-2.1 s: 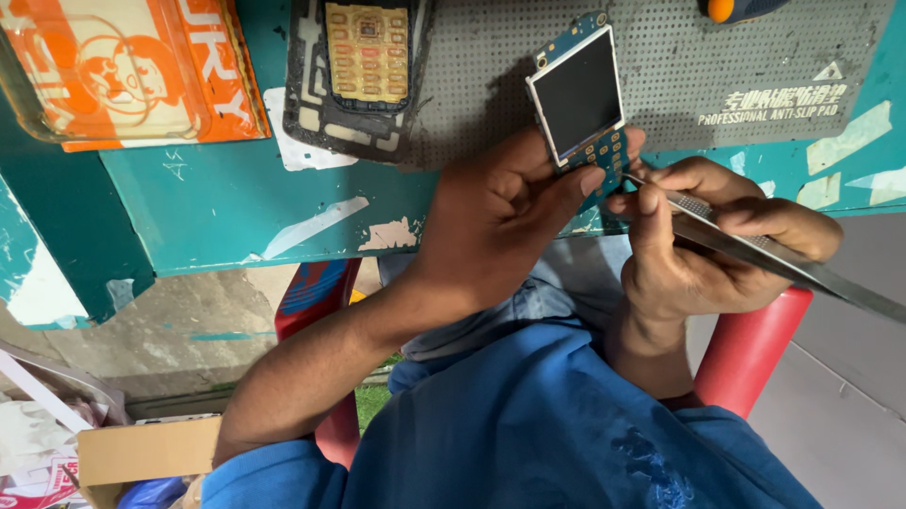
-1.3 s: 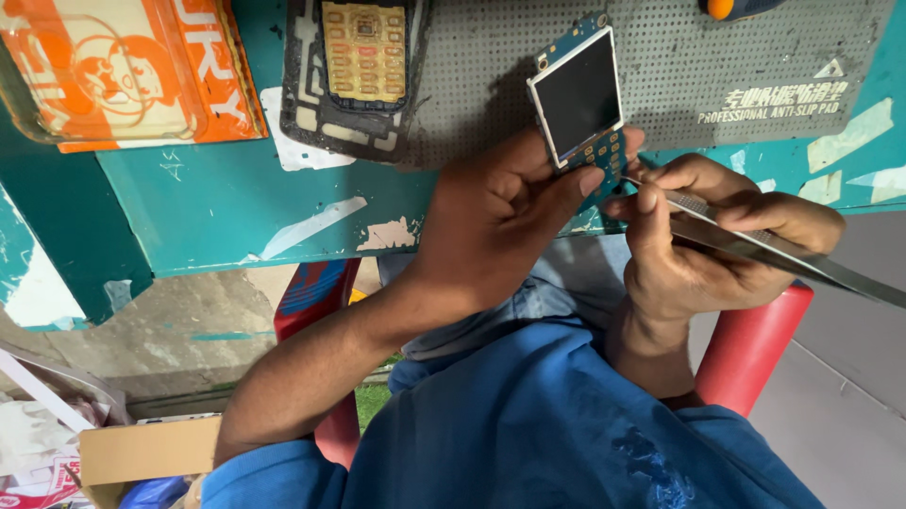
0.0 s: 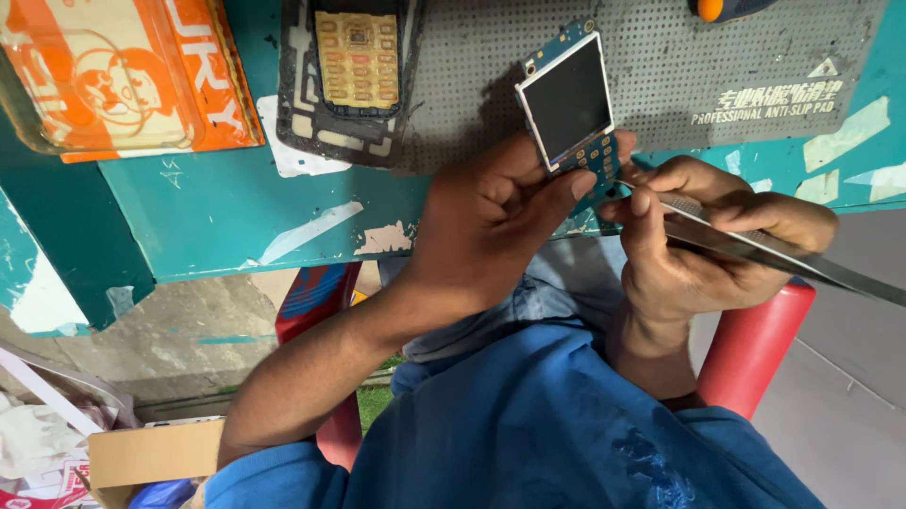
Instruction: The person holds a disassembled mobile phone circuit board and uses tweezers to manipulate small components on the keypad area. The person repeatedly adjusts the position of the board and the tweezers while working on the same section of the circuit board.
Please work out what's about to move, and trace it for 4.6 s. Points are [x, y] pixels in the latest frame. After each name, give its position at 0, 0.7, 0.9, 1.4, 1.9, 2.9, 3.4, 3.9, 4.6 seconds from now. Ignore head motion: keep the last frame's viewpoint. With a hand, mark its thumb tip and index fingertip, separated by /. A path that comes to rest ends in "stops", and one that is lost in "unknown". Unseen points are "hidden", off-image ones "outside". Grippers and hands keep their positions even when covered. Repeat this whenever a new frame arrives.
blue phone circuit board with screen: [573, 123] [570, 123] [570, 121] [571, 122] [572, 121] [572, 119] [572, 118] [571, 120] [548, 97]
left hand: [581, 183]/[604, 145] [579, 183]/[602, 145] [581, 180]/[603, 145] [582, 181]/[601, 145] [581, 181]/[606, 142] [584, 178]/[609, 143] [585, 178]/[611, 142] [580, 182]/[606, 147] [568, 163]/[584, 128]
right hand: [643, 175]/[740, 209] [641, 173]/[738, 206] [641, 173]/[738, 206] [642, 174]/[731, 201] [640, 172]/[734, 196] [640, 167]/[734, 191] [640, 168]/[737, 193] [642, 170]/[735, 190] [650, 202]/[746, 212]

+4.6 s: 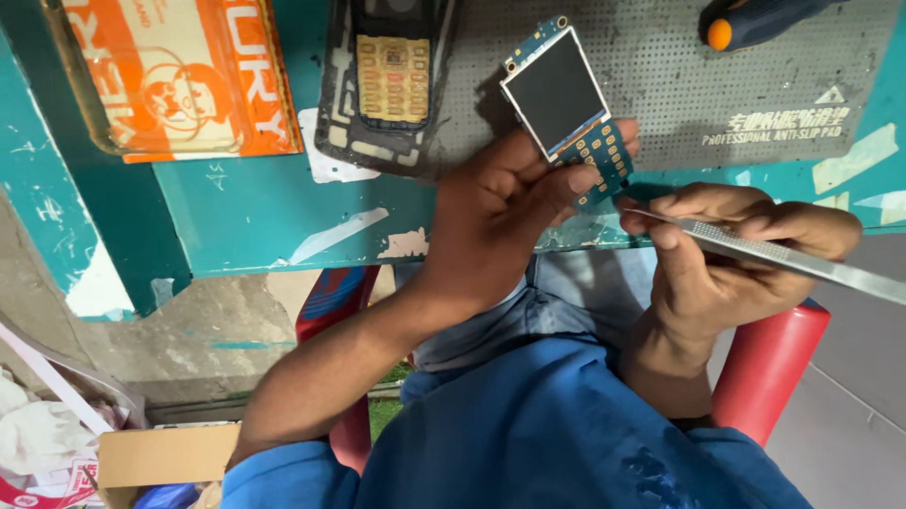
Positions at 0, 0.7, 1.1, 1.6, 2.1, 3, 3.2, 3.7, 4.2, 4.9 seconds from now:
blue phone circuit board with screen: [568, 116] [583, 105] [590, 108] [596, 121] [598, 118] [599, 115] [599, 116] [602, 113] stops
long metal tweezers: [772, 253] [782, 264] [763, 265] [744, 284] [745, 288] [746, 284] [744, 282] [745, 278] [746, 276] [748, 285]
left hand: [585, 177]/[601, 146] [581, 180]/[603, 126] [590, 184]/[608, 146] [593, 188]/[608, 169] [594, 187]/[605, 175] [597, 182]/[607, 162] [600, 181]/[610, 158] [602, 178]/[607, 164] [603, 172]/[605, 171] [604, 167]/[611, 147]
right hand: [663, 217]/[756, 230] [668, 213]/[757, 229] [658, 209]/[742, 237] [640, 208]/[723, 244] [635, 207]/[716, 246] [643, 208]/[723, 250] [644, 205]/[721, 245] [644, 202]/[722, 240] [647, 202]/[721, 238] [645, 201]/[714, 236]

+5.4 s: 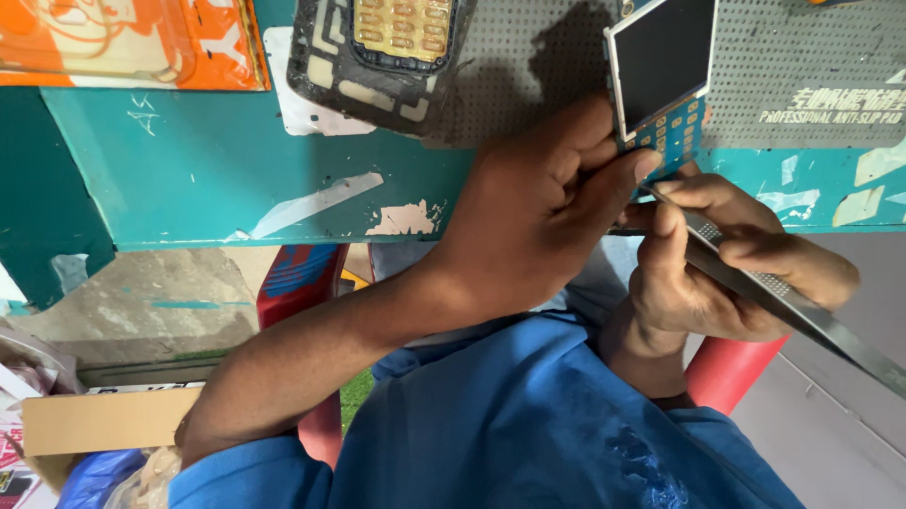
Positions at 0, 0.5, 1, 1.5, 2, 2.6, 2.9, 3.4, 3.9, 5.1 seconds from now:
blue phone circuit board with screen: [661, 82] [658, 84] [663, 79] [663, 79] [669, 76] [664, 78] [665, 78] [663, 79] [658, 79] [678, 120]
long metal tweezers: [776, 291] [774, 289] [777, 292] [777, 287] [777, 283] [773, 283] [771, 284] [767, 284] [772, 269] [800, 322]
left hand: [647, 164]/[650, 150] [646, 160]/[648, 155] [647, 158]/[625, 176] [650, 155]/[634, 162] [647, 155]/[622, 172] [645, 154]/[615, 174] [652, 149]/[631, 164] [646, 155]/[634, 154] [644, 157]/[642, 151] [610, 186]/[661, 173]
right hand: [673, 195]/[755, 246] [670, 194]/[751, 247] [670, 191]/[753, 242] [672, 190]/[752, 238] [672, 190]/[755, 236] [669, 189]/[749, 235] [669, 188]/[748, 236] [671, 191]/[749, 234] [685, 191]/[765, 231] [741, 216]/[754, 214]

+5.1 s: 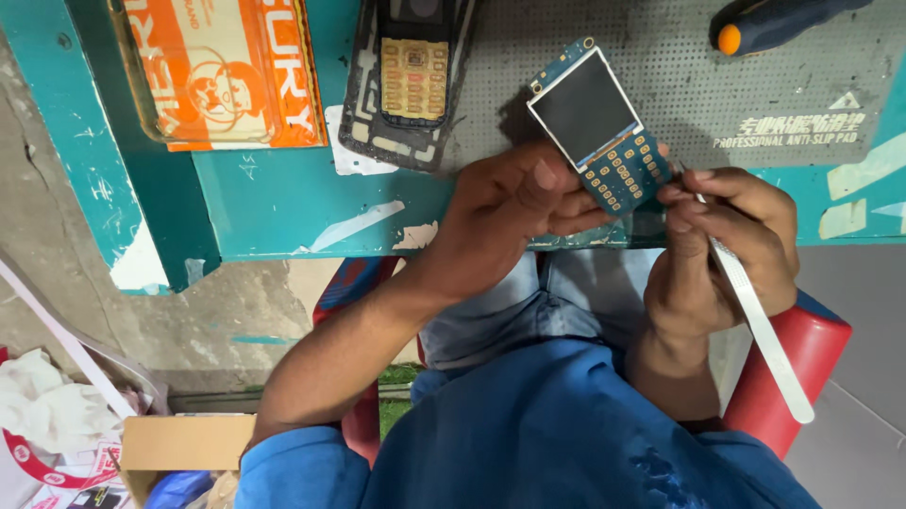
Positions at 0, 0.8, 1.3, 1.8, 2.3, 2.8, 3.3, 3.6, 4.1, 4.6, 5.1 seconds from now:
blue phone circuit board with screen: [599, 129] [604, 127] [602, 122] [612, 141] [603, 134] [625, 158] [629, 189] [579, 203] [480, 171] [530, 120] [558, 129]
long metal tweezers: [745, 290] [740, 282] [746, 283] [814, 249] [795, 253] [800, 312] [785, 326] [762, 355] [724, 291] [730, 246] [742, 246]
left hand: [547, 176]/[605, 172] [590, 279]/[611, 171] [602, 242]/[619, 155] [616, 221]/[631, 165] [627, 248]/[643, 169] [512, 214]/[573, 80] [460, 203]/[486, 177] [480, 179]/[593, 131] [427, 100]/[502, 178] [445, 55]/[569, 122] [496, 71]/[589, 130]
right hand: [679, 203]/[695, 202] [680, 202]/[695, 202] [674, 192]/[696, 169] [703, 196]/[746, 136] [661, 205]/[652, 194] [677, 247]/[677, 235] [669, 281]/[677, 262] [628, 285]/[626, 268] [640, 249]/[686, 204] [690, 248]/[731, 231] [699, 254]/[724, 222]

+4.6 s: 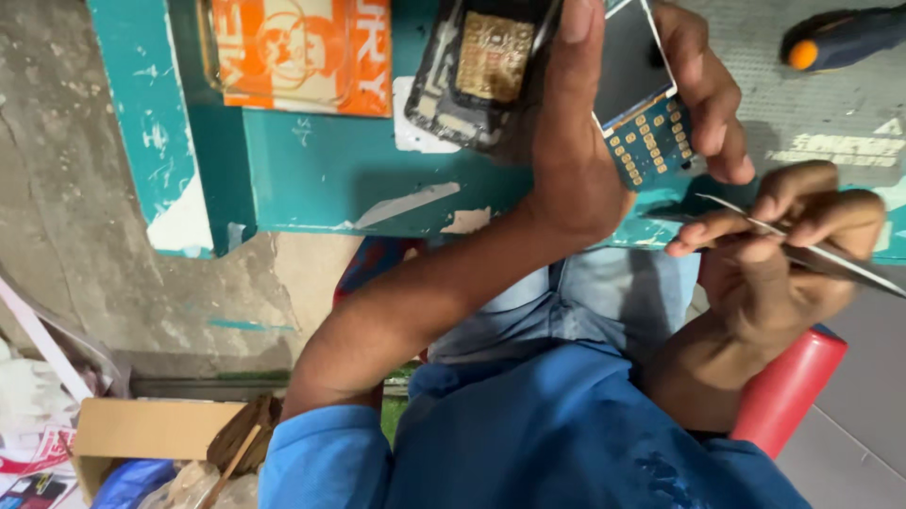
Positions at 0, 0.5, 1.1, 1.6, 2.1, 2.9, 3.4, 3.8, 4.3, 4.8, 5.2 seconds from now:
blue phone circuit board with screen: [633, 88] [655, 102] [716, 122] [665, 118] [662, 120] [638, 124] [680, 77] [694, 77] [696, 65] stops
long metal tweezers: [803, 246] [822, 246] outside [867, 236] [860, 241] [872, 244] [883, 221] [845, 212] [849, 202] stops
left hand: [551, 8]/[675, 94] [600, 32]/[686, 108] [750, 162]/[803, 85] [684, 149]/[715, 96] [690, 156]/[718, 101] [671, 159]/[706, 92] [704, 132]/[725, 61] [714, 131]/[734, 61] [714, 123]/[739, 54] stops
right hand: [759, 245]/[804, 231] [774, 251]/[802, 220] [757, 189]/[751, 162] [740, 209]/[749, 165] [743, 203]/[752, 157] [771, 199]/[829, 198] [758, 156]/[843, 188] [752, 151]/[847, 184] [757, 144]/[842, 181] [759, 140]/[846, 174] [748, 142]/[829, 179]

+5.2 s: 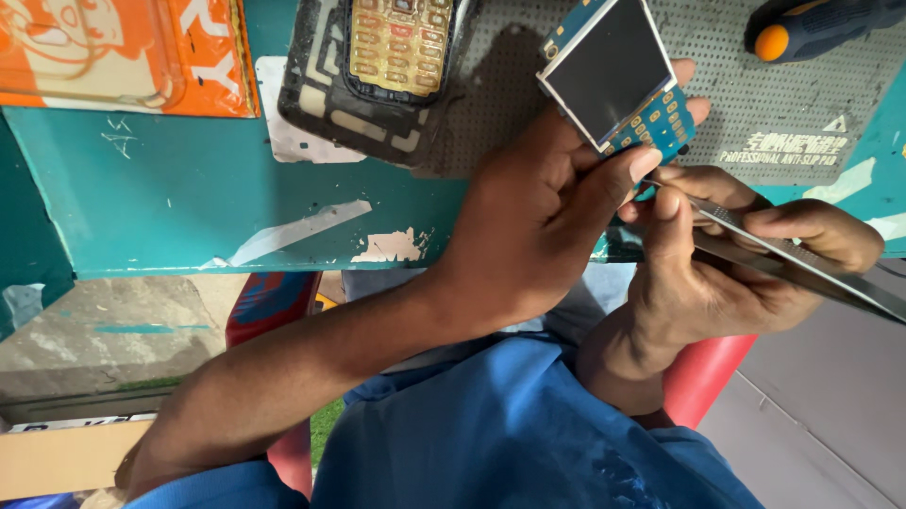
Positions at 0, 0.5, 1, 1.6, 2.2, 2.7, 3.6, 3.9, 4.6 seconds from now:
blue phone circuit board with screen: [620, 89] [615, 88] [619, 81] [615, 72] [611, 71] [610, 70] [607, 70] stops
long metal tweezers: [780, 252] [784, 254] [784, 247] [786, 241] stops
left hand: [643, 163]/[659, 75] [636, 164]/[651, 81] [622, 177]/[642, 100] [633, 153]/[646, 79] [635, 152]/[646, 77] [633, 151]/[646, 76] [631, 148]/[642, 79] stops
right hand: [674, 177]/[759, 223] [676, 175]/[767, 215] [675, 175]/[762, 214] [672, 168]/[763, 207] stops

